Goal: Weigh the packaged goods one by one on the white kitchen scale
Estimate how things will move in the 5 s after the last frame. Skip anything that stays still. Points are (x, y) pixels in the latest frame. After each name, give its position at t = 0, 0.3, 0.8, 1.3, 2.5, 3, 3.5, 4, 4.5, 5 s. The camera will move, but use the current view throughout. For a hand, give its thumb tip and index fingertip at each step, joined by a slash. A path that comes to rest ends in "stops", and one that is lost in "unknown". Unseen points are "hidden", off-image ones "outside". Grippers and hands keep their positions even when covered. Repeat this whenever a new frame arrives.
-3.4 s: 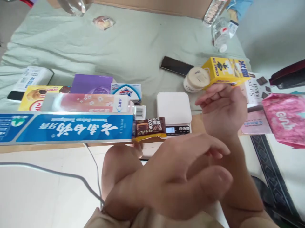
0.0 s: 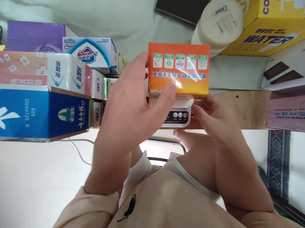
orange soap pack: (178, 71) (178, 71) (178, 71) (178, 71) (206, 78) (195, 77) (133, 40) (134, 56) (139, 54) (139, 54)
left hand: (176, 81)/(167, 66) (171, 90)/(162, 69) unknown
right hand: (191, 105)/(190, 97) (185, 111)/(186, 101) (189, 110)/(186, 100) (197, 112)/(195, 103) (196, 100)/(220, 60) (185, 106)/(187, 60) (132, 73)/(122, 20) (128, 78)/(124, 37) (148, 74)/(128, 18) (219, 68)/(232, 42)

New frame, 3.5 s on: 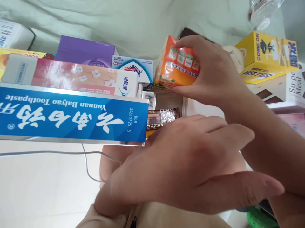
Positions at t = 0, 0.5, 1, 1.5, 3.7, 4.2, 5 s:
orange soap pack: (177, 65) (168, 74) (173, 72) stops
white kitchen scale: (200, 109) (200, 109) (200, 109) (200, 109) (200, 109) (196, 112) (216, 109)
left hand: (287, 181)/(242, 149) (264, 118)/(222, 110) (259, 117)/(229, 110) (246, 112)/(225, 106) unknown
right hand: (172, 88)/(173, 51) (162, 91)/(163, 60) (183, 90)/(176, 50) (230, 89)/(240, 72) (252, 104)/(240, 101) (213, 103)/(217, 96) (259, 102)/(257, 95)

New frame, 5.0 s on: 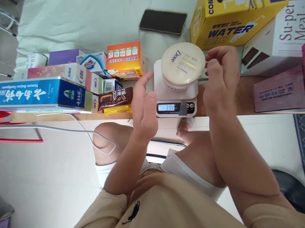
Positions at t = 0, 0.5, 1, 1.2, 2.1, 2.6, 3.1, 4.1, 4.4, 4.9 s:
cream Dove jar: (183, 65) (182, 67) (133, 75) (133, 79) (137, 83) (132, 82) stops
brown cocoa and yellow snack packets: (116, 101) (133, 102) (132, 107) (130, 109) (126, 108) (129, 109) (130, 108) (128, 110) (124, 105) (132, 107)
left hand: (150, 89)/(152, 73) (130, 113)/(133, 90) (121, 112)/(127, 101) (118, 112)/(126, 101) (111, 116)/(117, 111) (118, 116)/(119, 113) (121, 116)/(122, 111) (121, 113)/(128, 107) (118, 113)/(125, 111) (135, 119)/(139, 109)
right hand: (207, 67)/(204, 59) (165, 86)/(179, 53) (128, 97)/(125, 57) (130, 101)/(125, 63) (140, 99)/(134, 76) (143, 95)/(132, 75) (146, 89)/(136, 70) (128, 114)/(126, 106) (123, 115)/(123, 102) (135, 117)/(137, 90)

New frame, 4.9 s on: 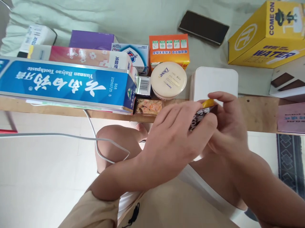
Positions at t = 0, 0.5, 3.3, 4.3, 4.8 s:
brown cocoa and yellow snack packets: (201, 114) (176, 63) (171, 66) stops
pink and blue wet wipes pack: hidden hidden (255, 75) (234, 74) (236, 75)
left hand: (199, 127)/(206, 118) (184, 112)/(180, 116) (243, 108)/(228, 68) unknown
right hand: (193, 124)/(210, 96) (179, 52)/(197, 31) (263, 107)/(281, 82) (293, 94)/(252, 90) (283, 95)/(254, 93)

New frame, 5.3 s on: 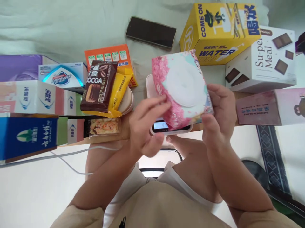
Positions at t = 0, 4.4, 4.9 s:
pink and blue wet wipes pack: (182, 89) hidden outside
pink cartoon girl box: (272, 108) outside (183, 81)
left hand: (162, 140)/(173, 105) outside/(280, 58) (172, 113)/(174, 56)
right hand: (201, 117)/(206, 88) outside (235, 101)/(215, 80)

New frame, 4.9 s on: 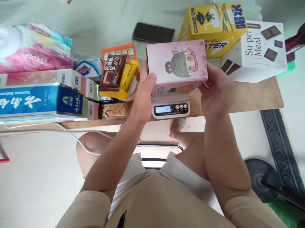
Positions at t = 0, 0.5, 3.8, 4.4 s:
pink cartoon girl box: (176, 67) (173, 67) (86, 31) outside
white cable: (67, 130) (67, 130) (15, 124) outside
left hand: (159, 71)/(165, 43) (153, 135)/(148, 93) outside outside
right hand: (216, 77)/(202, 64) (226, 76)/(210, 77) (82, 20)/(84, 4) (159, 115)/(145, 113)

